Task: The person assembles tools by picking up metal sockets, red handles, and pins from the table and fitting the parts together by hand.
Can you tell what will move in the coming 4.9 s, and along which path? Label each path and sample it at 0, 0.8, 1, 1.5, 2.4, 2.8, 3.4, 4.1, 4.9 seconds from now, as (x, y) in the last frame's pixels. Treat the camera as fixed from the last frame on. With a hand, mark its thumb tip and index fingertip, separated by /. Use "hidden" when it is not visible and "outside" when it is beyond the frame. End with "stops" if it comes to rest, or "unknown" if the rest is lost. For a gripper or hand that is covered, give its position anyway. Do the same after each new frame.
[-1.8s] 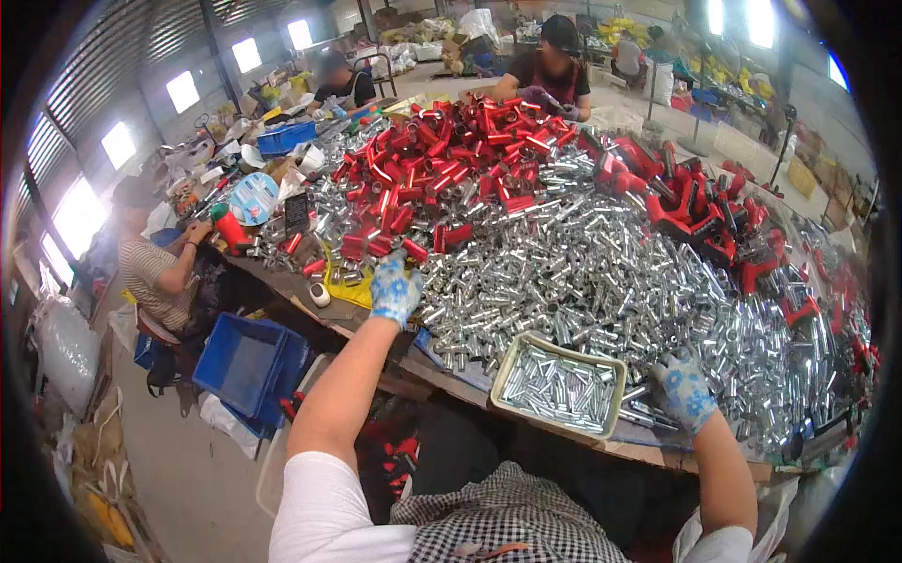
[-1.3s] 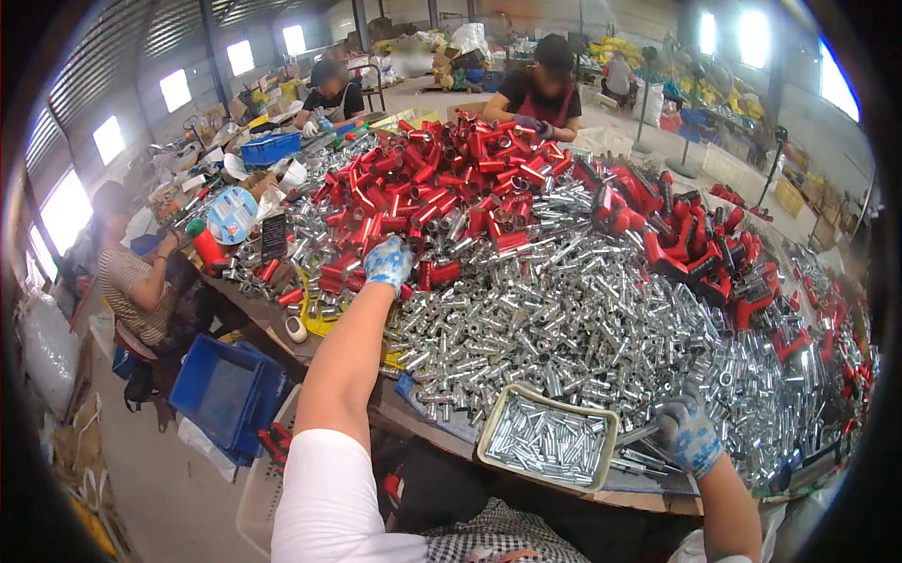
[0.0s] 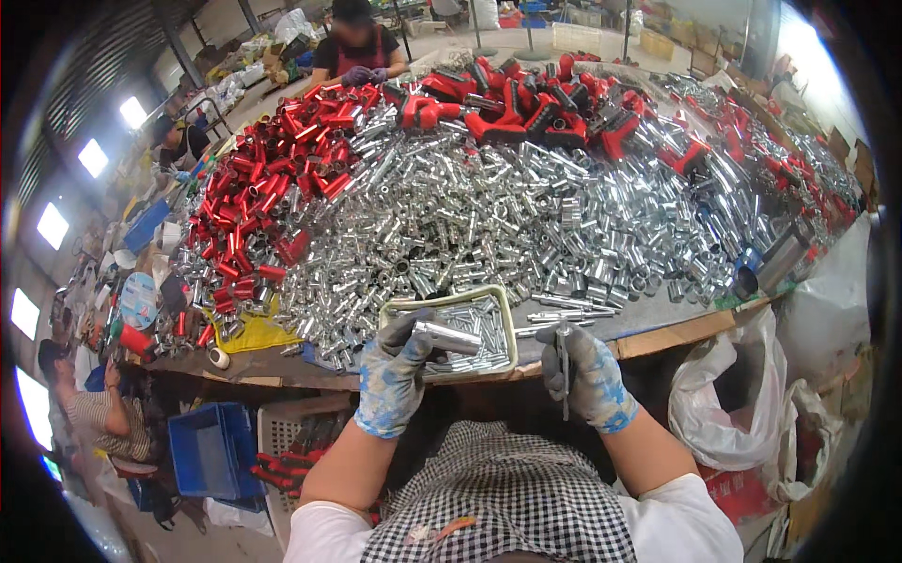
short silver metal sleeve: (448, 338) (513, 387) (515, 403) (587, 346) (592, 332) (590, 358) (590, 347) (599, 319) (610, 316)
thin steel piston rod: (564, 373) hidden hidden hidden (544, 317) (543, 348) (569, 344) (579, 306) (589, 301)
small metal socket: hidden hidden hidden hidden (372, 244) (461, 344) hidden hidden hidden
left hand: (421, 335)/(425, 311) (505, 397)/(503, 368) (538, 408)/(523, 388) (492, 377)/(495, 367) (386, 259)/(380, 236) (486, 373)/(487, 335) (566, 361)/(584, 325) (489, 125)/(476, 98) (448, 128)/(451, 114)
right hand: (571, 329)/(538, 338) (541, 405)/(524, 373) (533, 414)/(518, 362) (578, 343)/(582, 330) (590, 351)/(588, 318) (586, 370)/(582, 347) (576, 368)/(578, 323) (594, 332)/(592, 313) (598, 326)/(596, 314)

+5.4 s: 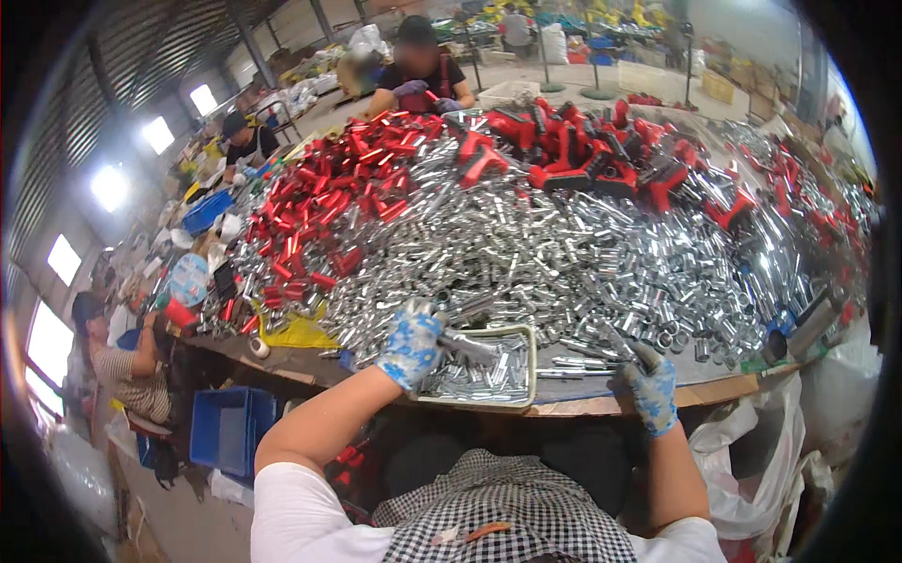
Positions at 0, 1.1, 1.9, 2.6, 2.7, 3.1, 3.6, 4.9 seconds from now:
short silver metal sleeve: (637, 360) (541, 423) hidden hidden hidden hidden hidden hidden
thin steel piston rod: (617, 342) (505, 407) hidden hidden hidden hidden hidden hidden
long chrome barrel tube: (462, 345) (418, 367) (488, 447) (537, 435) (539, 435) (530, 441) (512, 439) (500, 456)
long steel tube: (472, 307) (475, 352) stops
left hand: (442, 340)/(442, 320) (438, 378)/(437, 354) (457, 429)/(469, 431) (509, 371)/(514, 362) (500, 369)/(503, 362) (476, 369)/(485, 356) (465, 360)/(473, 346) (495, 421)/(491, 428)
right hand: (624, 368)/(627, 349) (529, 441)/(537, 411) (490, 477)/(499, 415) (546, 461)/(550, 437) (549, 464)/(553, 439) (542, 469)/(546, 441) (524, 466)/(526, 439) (503, 477)/(506, 431)

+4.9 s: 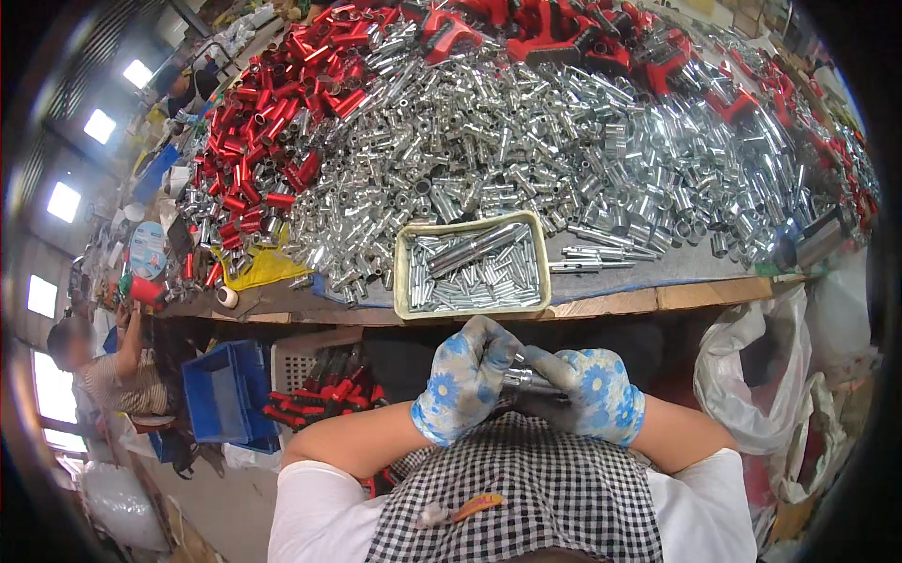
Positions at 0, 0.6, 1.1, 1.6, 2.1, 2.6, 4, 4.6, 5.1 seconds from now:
long chrome barrel tube: (524, 380) (529, 375) (539, 381) (516, 383) (520, 389) (520, 381) (492, 332) (519, 303) (488, 332)
red metal sleeve housing: hidden hidden hidden hidden hidden hidden (260, 206) (270, 211) (393, 270)
left hand: (515, 338)/(507, 346) (512, 387)/(507, 370) (522, 391)/(523, 364) (520, 402)/(511, 365) (509, 407)/(501, 372) (503, 397)/(504, 363) (397, 251)/(411, 219) (295, 194)/(288, 192) (411, 288)/(439, 252)
right hand: (529, 404)/(527, 347) (531, 400)/(536, 354) (534, 400)/(537, 359) (536, 405)/(538, 365) (533, 406)/(525, 365) (538, 396)/(533, 340) (531, 370)/(517, 342) (551, 349)/(538, 326) (523, 366)/(496, 348)

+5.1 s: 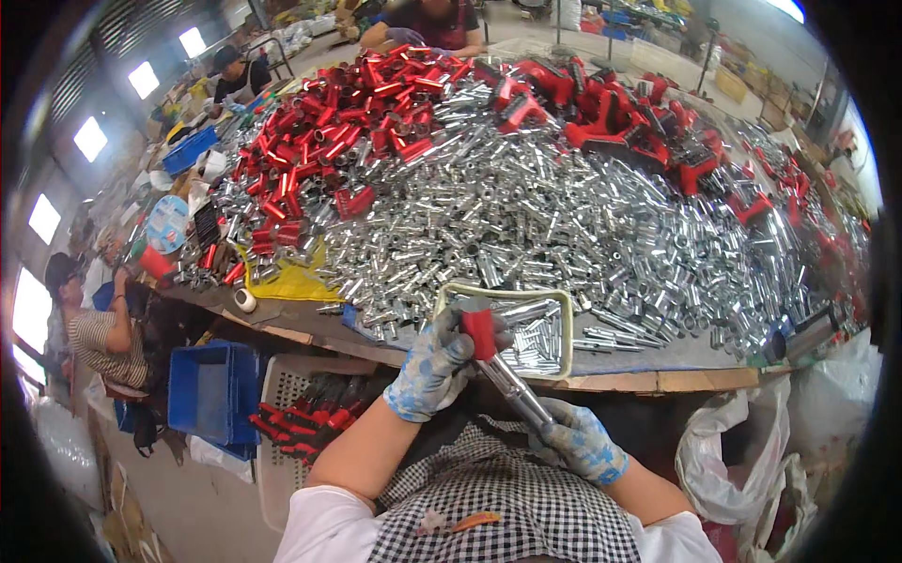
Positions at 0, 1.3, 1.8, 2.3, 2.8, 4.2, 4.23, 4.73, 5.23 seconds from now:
long chrome barrel tube: (516, 391) (512, 421) hidden hidden hidden hidden hidden (453, 329) (462, 399)
red metal sleeve housing: (479, 329) (526, 346) (521, 382) (541, 358) (518, 347) (542, 456) (543, 452) (538, 417) (544, 424)
red pistol-grip handle: (598, 138) (598, 138) (598, 138) (598, 138) (602, 129) (634, 401) (633, 402) (575, 473) (597, 445)
left hand: (471, 344)/(489, 314) (511, 380)/(535, 365) (528, 411)/(517, 395) (518, 386)/(514, 356) (517, 375)/(504, 353) (509, 491)/(520, 470) (507, 479)/(517, 460) (504, 375)/(523, 361) (504, 421)/(507, 408)
right hand: (545, 425)/(517, 406) (525, 433)/(523, 413) (606, 273)/(606, 257) (581, 363)/(560, 340) (579, 161)/(582, 118) (601, 453)/(586, 453) (599, 454)/(584, 452) (583, 429)/(549, 428) (590, 438)/(574, 408)

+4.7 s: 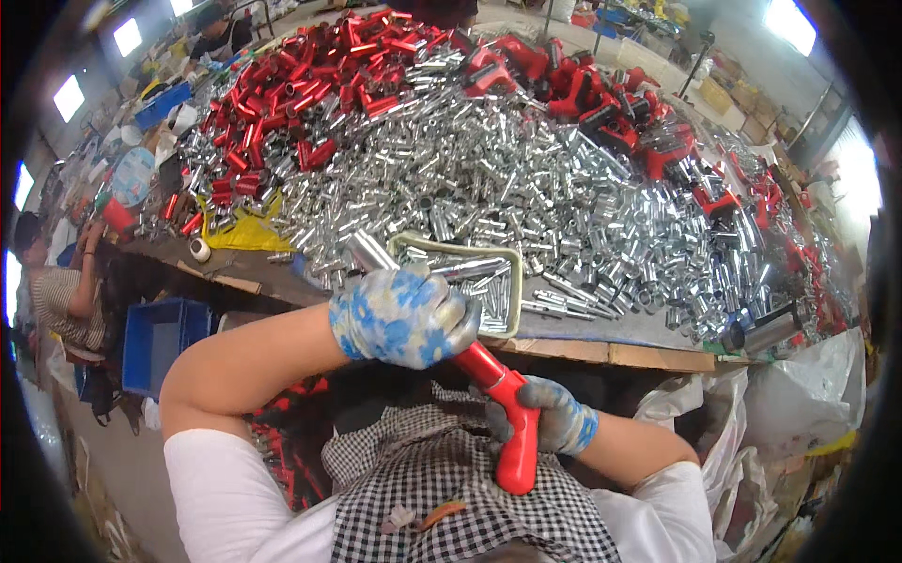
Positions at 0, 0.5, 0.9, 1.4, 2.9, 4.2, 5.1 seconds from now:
long chrome barrel tube: (395, 273) (403, 352) (398, 342) (391, 327) (316, 286) (433, 346) hidden
red metal sleeve housing: (476, 362) (482, 379) (474, 387) (472, 366) (402, 332) hidden hidden
red pistol-grip handle: (519, 434) (544, 408) (535, 394) (519, 415) (472, 365) (384, 416) hidden
left hand: (444, 323)/(464, 308) (445, 378)/(449, 366) (432, 400)/(431, 386) (431, 351)/(434, 336) (284, 227)/(310, 267) (439, 347)/(442, 332) (477, 377)/(479, 348)
right hand: (526, 387)/(492, 387) (535, 401)/(519, 368) (525, 396)/(509, 372) (516, 384)/(495, 388) (438, 399)/(460, 330) (495, 243)/(486, 235) (482, 367)/(470, 359)

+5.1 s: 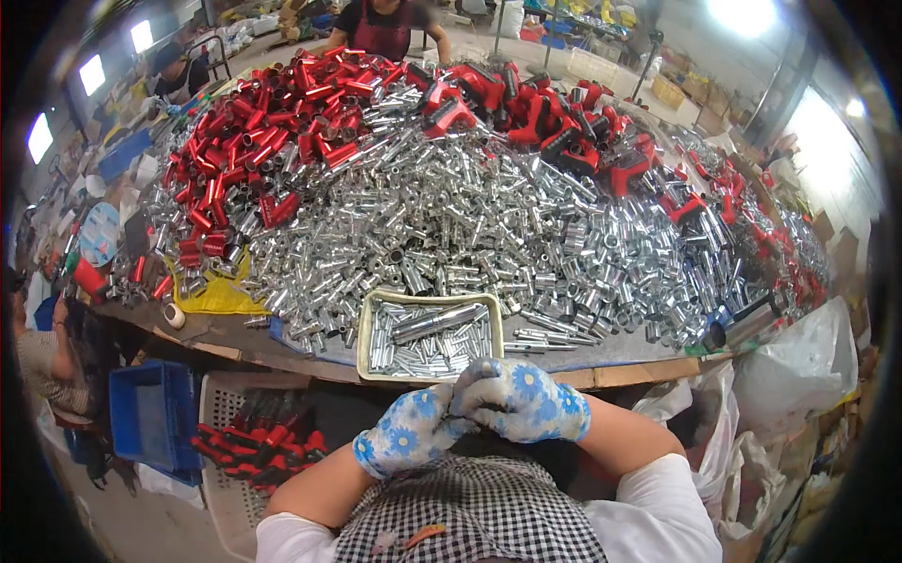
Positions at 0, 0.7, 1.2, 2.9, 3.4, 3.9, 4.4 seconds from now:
long chrome barrel tube: hidden (445, 413) (461, 422) (452, 415) (455, 422) (456, 426) (327, 441)
red pistol-grip handle: hidden hidden (384, 430) (382, 430) (384, 436) (386, 439) (436, 444)
chrome socket cap: hidden (553, 295) (475, 416) (475, 406) (474, 417) (474, 422) (282, 442)
left hand: (471, 424)/(469, 395) (464, 427)/(460, 403) (464, 439)/(485, 406) (473, 426)/(471, 403) (476, 432)/(478, 407) (475, 439)/(478, 410) (353, 445)/(357, 432)
right hand: (476, 416)/(464, 411) (551, 310)/(547, 279) (490, 426)/(460, 406) (483, 416)/(473, 371) (474, 435)/(467, 406) (484, 442)/(467, 406) (498, 438)/(486, 403)

